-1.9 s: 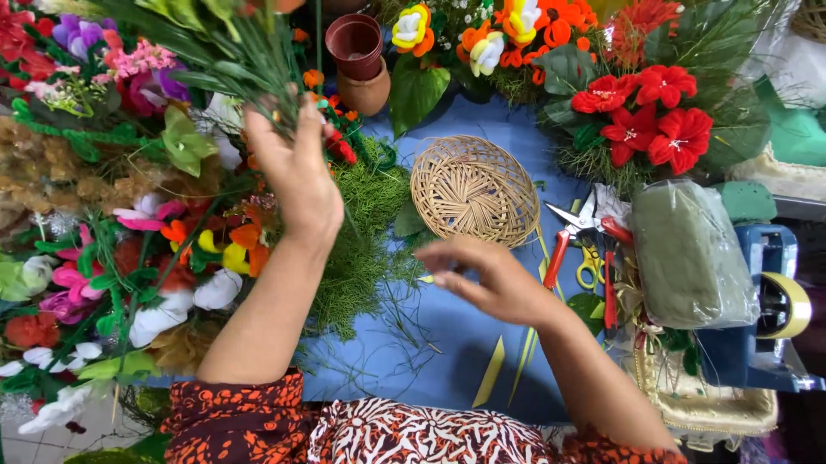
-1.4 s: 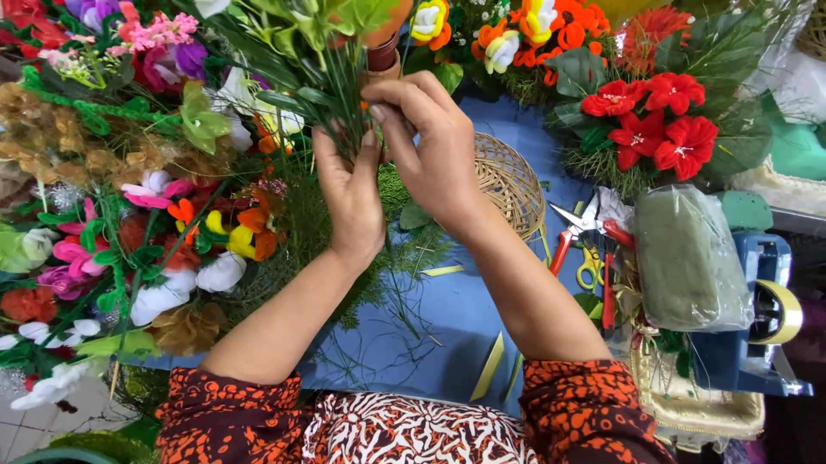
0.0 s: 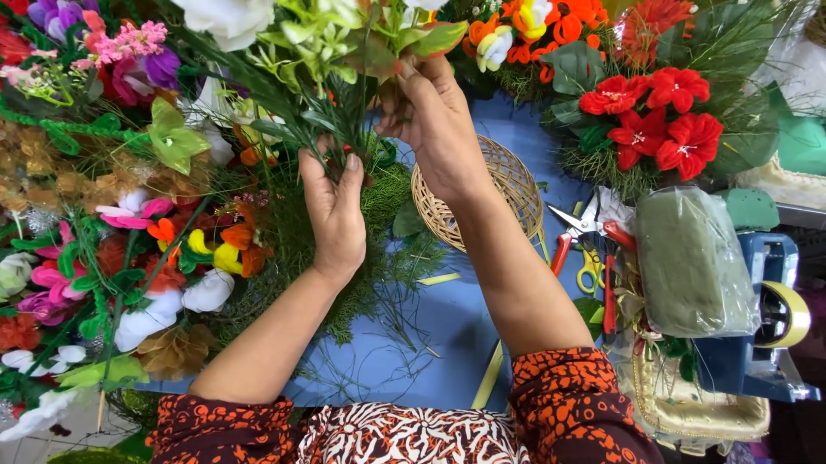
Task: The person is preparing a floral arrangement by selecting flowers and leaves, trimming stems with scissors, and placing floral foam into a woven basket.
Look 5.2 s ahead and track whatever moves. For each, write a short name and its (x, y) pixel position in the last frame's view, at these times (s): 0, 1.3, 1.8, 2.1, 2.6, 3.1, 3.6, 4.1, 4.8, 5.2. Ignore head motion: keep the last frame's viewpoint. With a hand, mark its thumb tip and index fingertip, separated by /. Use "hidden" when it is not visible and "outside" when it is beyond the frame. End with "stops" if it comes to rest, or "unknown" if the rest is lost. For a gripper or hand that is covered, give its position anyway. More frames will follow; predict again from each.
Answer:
white artificial rose bunch: (303, 58) (287, 62) (224, 63) (243, 65) (60, 74) outside outside outside outside outside
red-green leaf sprig: (407, 43) (396, 34) (407, 63) (423, 57) (406, 80) (330, 96) outside (67, 18) (88, 60) (88, 60)
large split green leaf: hidden hidden hidden hidden (219, 38) (219, 38) (219, 38) (219, 38) (226, 14) (214, 52)
left hand: (351, 160)/(340, 135) (345, 157)/(341, 151) (288, 138)/(275, 117) (311, 144)/(303, 135) (157, 112)/(130, 101) (22, 63)/outside outside outside outside (18, 62)/outside
right hand: (402, 73)/(398, 68) (378, 95)/(377, 69) (394, 98)/(393, 74) (419, 82)/(409, 70) (402, 125)/(404, 117) (347, 148)/(345, 134) (289, 76)/(297, 57) (243, 109)/(223, 99) (246, 42)/outside (198, 184)/(174, 109)

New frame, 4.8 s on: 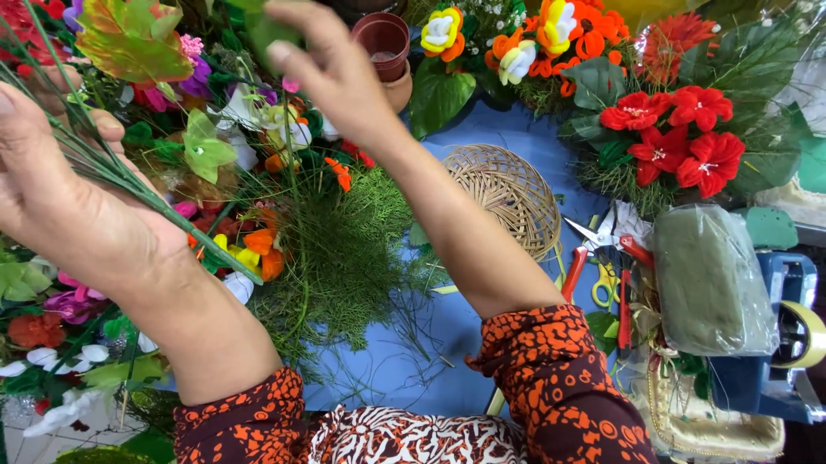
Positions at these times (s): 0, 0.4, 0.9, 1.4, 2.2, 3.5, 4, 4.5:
white artificial rose bunch: (39, 110) (42, 58) (161, 121) (187, 121) (308, 78) (371, 152) (393, 169) (423, 168)
large split green leaf: (262, 28) (242, 59) stops
left hand: (12, 104)/outside (68, 77)/(41, 46) (122, 74)/(125, 67) (177, 120)/(172, 100) (361, 154)/(347, 119) (431, 246)/(437, 237) (457, 255)/(453, 274) (448, 259)/(451, 255)
right hand: (275, 53)/(266, 8) (221, 190)/(200, 116) (362, 373)/(350, 372) (323, 377)/(303, 365) (307, 379)/(317, 377) (441, 277)/(436, 269) (471, 272)/(453, 270) (486, 268)/(465, 262)

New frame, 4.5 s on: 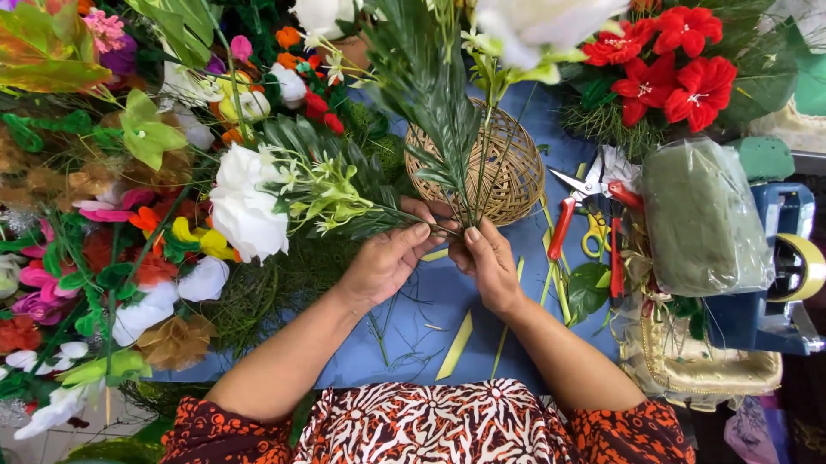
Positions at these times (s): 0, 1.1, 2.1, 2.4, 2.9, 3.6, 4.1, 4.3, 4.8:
white artificial rose bunch: (394, 129) (363, 134) (377, 139) (378, 139) (380, 138) (368, 145) (366, 157) (350, 174) (244, 146)
left hand: (428, 224)/(431, 219) (427, 226)/(440, 218) (437, 221)/(452, 219) (443, 234)/(451, 224) (437, 224)/(446, 217) (423, 232)/(428, 219) (432, 230)/(445, 212) (441, 237)/(459, 214) (353, 203)/(364, 180)
right hand: (470, 230)/(448, 226) (463, 235)/(450, 231) (486, 217)/(491, 215) (478, 220)/(484, 217) (456, 236)/(470, 214) (467, 231)/(480, 215) (464, 233)/(476, 215) (452, 243)/(461, 223) (427, 280)/(421, 241)

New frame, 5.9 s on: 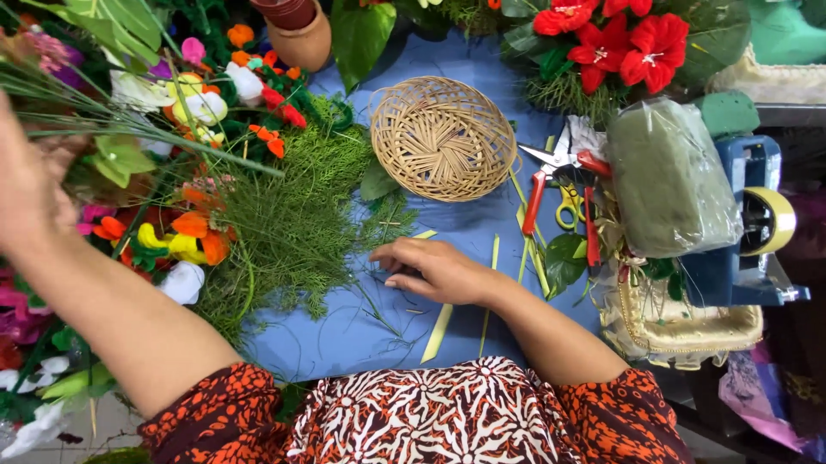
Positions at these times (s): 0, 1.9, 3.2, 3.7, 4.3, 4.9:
white artificial rose bunch: (32, 110) (151, 159) stops
feathery green fern foliage: (294, 219) (294, 219) (294, 219) (289, 198) (274, 195) (281, 199)
left hand: (5, 95)/(8, 102) (171, 64)/(118, 7) (393, 230)/(388, 199) (366, 209)/(364, 177) (334, 196)/(338, 168) (413, 207)/(407, 171)
right hand: (387, 283)/(371, 259) (388, 276)/(376, 255) (393, 266)/(388, 258) (422, 215)/(423, 201) (477, 188)/(474, 186) (510, 172)/(504, 173)

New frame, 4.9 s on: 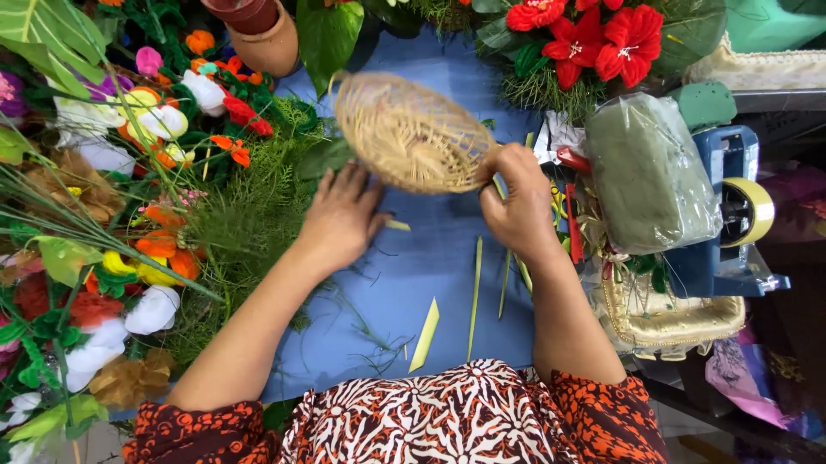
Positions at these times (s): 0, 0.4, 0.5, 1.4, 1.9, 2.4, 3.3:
round woven basket: (416, 134) (410, 147) (406, 148) (395, 152) stops
wide pale leaf strip: (423, 335) (423, 335) (423, 335) (423, 335) (427, 342) (462, 300) (474, 309)
long thin leaf strip: (475, 296) (475, 296) (475, 296) (475, 296) (491, 294) (527, 296) (537, 276)
left hand: (391, 218)/(384, 180) (356, 192)/(353, 163) (340, 184)/(338, 149) (361, 198)/(347, 166) (378, 313)/(380, 256) (347, 301)/(346, 255) (315, 302)/(323, 271)
right hand: (488, 179)/(481, 181) (472, 168)/(469, 183) (465, 165)/(465, 181) (457, 187)/(447, 171) (431, 309)/(424, 262) (480, 272)/(471, 245) (475, 320)/(463, 283)

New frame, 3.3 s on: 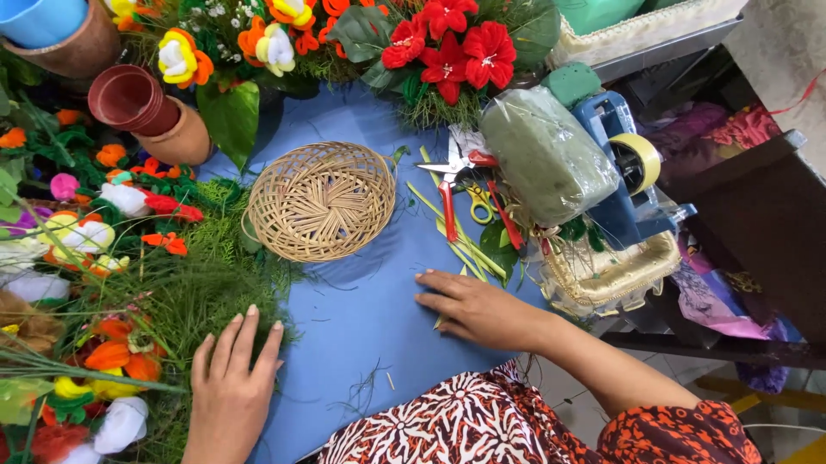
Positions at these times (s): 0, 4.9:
wide pale leaf strip: (440, 320) (455, 299)
left hand: (281, 361)/(280, 329) (311, 269)/(295, 239)

